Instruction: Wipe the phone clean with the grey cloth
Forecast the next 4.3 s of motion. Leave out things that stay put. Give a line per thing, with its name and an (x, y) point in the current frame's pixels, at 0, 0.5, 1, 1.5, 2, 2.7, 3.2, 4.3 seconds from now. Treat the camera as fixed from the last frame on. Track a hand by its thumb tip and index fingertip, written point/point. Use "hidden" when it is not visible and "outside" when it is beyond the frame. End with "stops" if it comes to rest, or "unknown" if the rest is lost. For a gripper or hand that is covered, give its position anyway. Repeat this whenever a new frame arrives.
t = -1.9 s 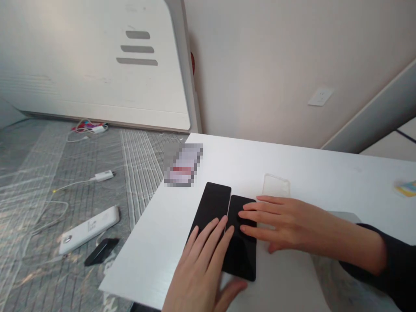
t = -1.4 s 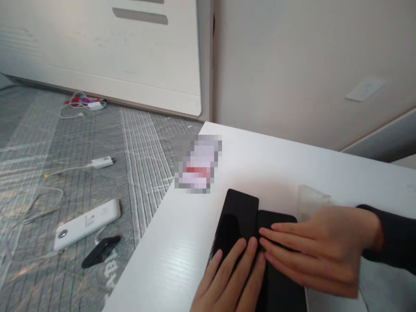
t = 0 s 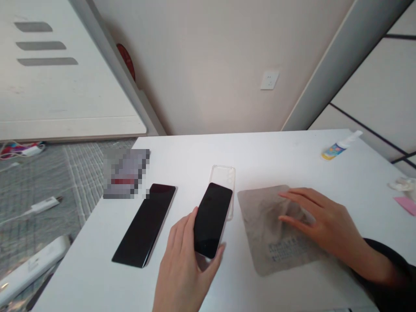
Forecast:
lilac smartphone: (212, 220) (212, 222) (209, 223) (213, 225) (212, 222) (211, 230) (211, 224) (214, 224)
grey cleaning cloth: (278, 228) (290, 185) (220, 213) (213, 219) (219, 187) (212, 214) (221, 187) (207, 234)
left hand: (216, 241)/(197, 209) (217, 251)/(197, 215) (212, 252)/(198, 217) (215, 250)/(203, 227) (214, 251)/(199, 221) (211, 253)/(200, 227) (212, 253)/(197, 220) (212, 256)/(201, 229)
right hand: (285, 212)/(283, 191) (302, 188)/(303, 188) (226, 261)/(209, 230) (222, 266)/(206, 225) (219, 249)/(206, 209) (219, 292)/(201, 218) (222, 256)/(211, 205) outside/(190, 233)

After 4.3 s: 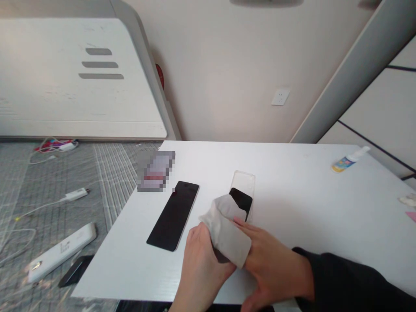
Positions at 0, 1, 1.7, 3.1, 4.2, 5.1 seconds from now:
grey cleaning cloth: (226, 228) (232, 199) (238, 210) (227, 213) (231, 226) (238, 196)
right hand: (245, 304)/(217, 221) (237, 262)/(222, 211) (245, 268)/(228, 210) (238, 267)/(221, 219) (244, 285)/(224, 220) (237, 265)/(223, 213)

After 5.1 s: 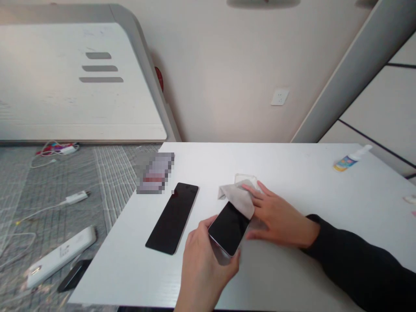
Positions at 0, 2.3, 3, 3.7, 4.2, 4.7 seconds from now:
lilac smartphone: (232, 224) (240, 214) (241, 232) (243, 223) (242, 220) (234, 236)
grey cleaning cloth: (238, 198) (286, 175) (281, 172) (273, 176) (282, 170) (277, 176)
left hand: (231, 248)/(217, 223) (215, 240)/(240, 223) (237, 261)/(236, 220) (239, 266)/(234, 216) (234, 236)/(228, 208) (227, 254)/(211, 217)
right hand: (238, 271)/(223, 216) (303, 161)/(290, 160) (300, 163)/(281, 159) (286, 171)/(276, 173) (295, 167)/(278, 181) (287, 178)/(270, 183)

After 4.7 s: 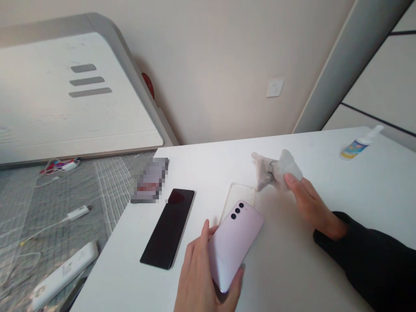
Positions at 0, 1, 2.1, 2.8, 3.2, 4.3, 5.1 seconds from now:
lilac smartphone: (235, 243) (228, 242) (224, 244) (228, 238) (226, 239) (231, 227) (227, 236)
grey cleaning cloth: (276, 171) (241, 213) (229, 229) (242, 205) (235, 214) (223, 244) (235, 210)
left hand: (229, 263)/(207, 223) (231, 270)/(199, 223) (226, 268)/(188, 226) (228, 264)/(190, 225) (228, 265)/(184, 227) stops
right hand: (287, 172)/(270, 179) (246, 259)/(229, 215) (240, 283)/(221, 235) (243, 261)/(232, 214) (236, 271)/(225, 208) (250, 307)/(217, 241) (245, 270)/(227, 213)

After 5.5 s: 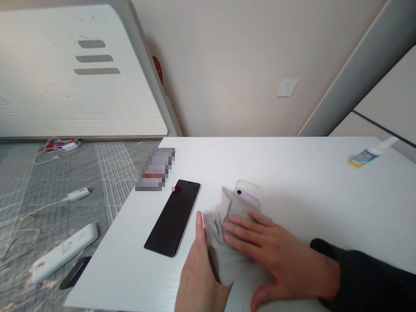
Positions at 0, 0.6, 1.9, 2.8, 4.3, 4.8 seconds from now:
grey cleaning cloth: (231, 238) (225, 229) (225, 240) (231, 239) (233, 235) (229, 241)
right hand: (255, 296)/(227, 227) (245, 275)/(224, 220) (251, 289)/(225, 227) (243, 276)/(222, 228) (244, 263)/(225, 220) (242, 275)/(221, 232)

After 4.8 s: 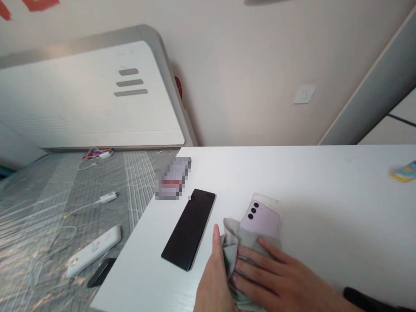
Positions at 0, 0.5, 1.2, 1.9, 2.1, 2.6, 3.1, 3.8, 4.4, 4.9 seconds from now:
lilac smartphone: (256, 236) (254, 243) (255, 238) (247, 246) (251, 241) (251, 243) (247, 246) (249, 244) (249, 244) (255, 236)
grey cleaning cloth: (247, 258) (249, 251) (253, 270) (262, 230) (255, 263) (252, 244) (255, 234) (258, 233) (259, 232) (247, 280)
left hand: (247, 286)/(213, 228) (250, 279)/(212, 225) (248, 278)/(214, 223) (245, 272)/(211, 222) (245, 271)/(212, 223) (251, 274)/(211, 224) (254, 274)/(215, 224) (253, 279)/(216, 225) (251, 278)/(214, 226) (252, 282)/(216, 227)
right hand: (263, 301)/(238, 248) outside/(242, 242) outside/(251, 261) (266, 299)/(247, 232) (271, 303)/(250, 244) (273, 297)/(248, 227) (264, 278)/(249, 219) (264, 294)/(248, 229) (264, 292)/(247, 228) outside/(244, 246)

